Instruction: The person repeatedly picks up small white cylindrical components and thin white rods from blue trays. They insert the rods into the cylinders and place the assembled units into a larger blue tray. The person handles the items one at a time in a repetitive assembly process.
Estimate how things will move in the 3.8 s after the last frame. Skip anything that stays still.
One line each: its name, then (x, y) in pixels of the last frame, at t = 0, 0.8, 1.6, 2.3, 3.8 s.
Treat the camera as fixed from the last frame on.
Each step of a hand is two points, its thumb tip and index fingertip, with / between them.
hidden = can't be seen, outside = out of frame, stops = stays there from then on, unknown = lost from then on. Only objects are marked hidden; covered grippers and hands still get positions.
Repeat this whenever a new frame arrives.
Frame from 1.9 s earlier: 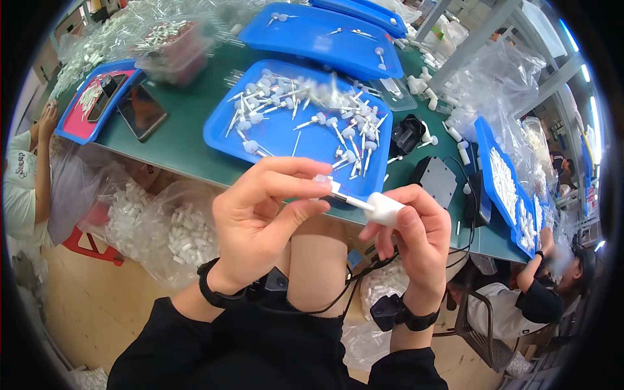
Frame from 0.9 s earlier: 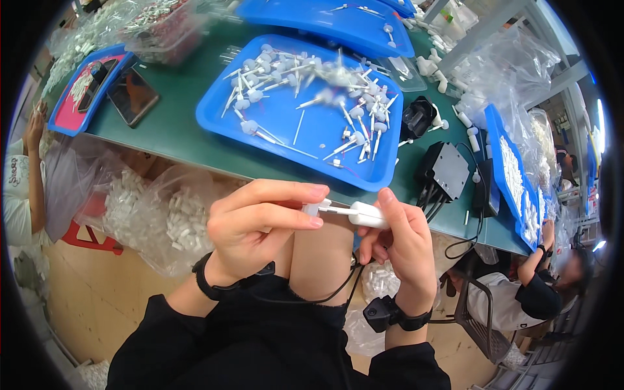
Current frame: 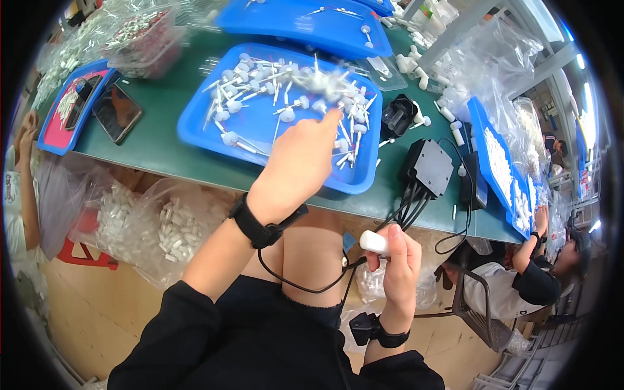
white plastic cylinder: (375, 243) (374, 227) (366, 225) (348, 245) (192, 150)
thin white rod with round cap and red wire: hidden (310, 181) (317, 199) (304, 233) (173, 159)
left hand: (328, 147)/(337, 120) (330, 193)/(325, 165) (310, 213)/(322, 187) (288, 248)/(312, 214) (183, 163)/(185, 139)
right hand: (396, 227)/(372, 248) (404, 210)/(368, 235) (360, 237)/(353, 219) (331, 263)/(348, 240) (205, 41)/(219, 29)

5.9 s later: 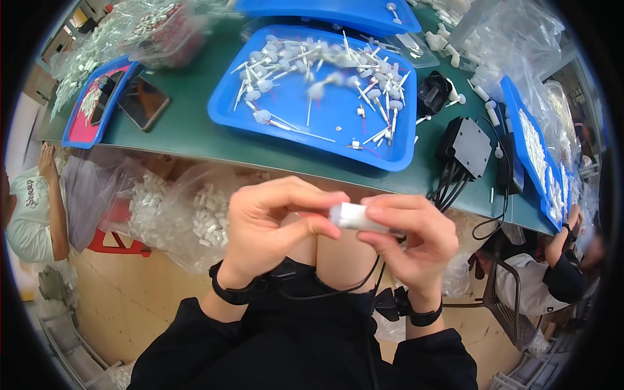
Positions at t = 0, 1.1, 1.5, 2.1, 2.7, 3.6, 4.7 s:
white plastic cylinder: (363, 217) (359, 223) (358, 192) (380, 213) (369, 217) (217, 221) hidden
thin white rod with round cap and red wire: (337, 214) (338, 221) (349, 187) (385, 205) (376, 211) (207, 216) hidden
left hand: (334, 228)/(335, 197) (334, 236)/(335, 204) (337, 209)/(336, 167) (315, 201)/(325, 180) (302, 199)/(316, 187) outside (223, 130)/(227, 91)
right hand: (360, 234)/(372, 208) (354, 232)/(367, 212) (348, 206)/(355, 176) (397, 187)/(378, 230) (379, 182)/(371, 227) (199, 198)/(212, 225) unknown

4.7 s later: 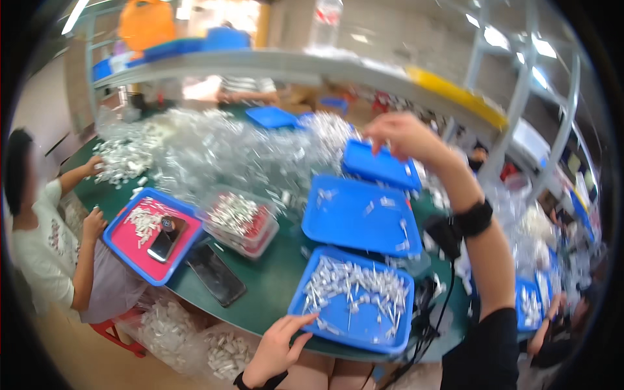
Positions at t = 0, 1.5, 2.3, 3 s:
left hand: (308, 335)/(316, 315) (472, 265)/(458, 244) (342, 47)/(331, 41) (380, 71)/(370, 44)
right hand: (369, 131)/(367, 138) (429, 333)/(441, 314) (429, 338)/(460, 317) (430, 335)/(462, 315)

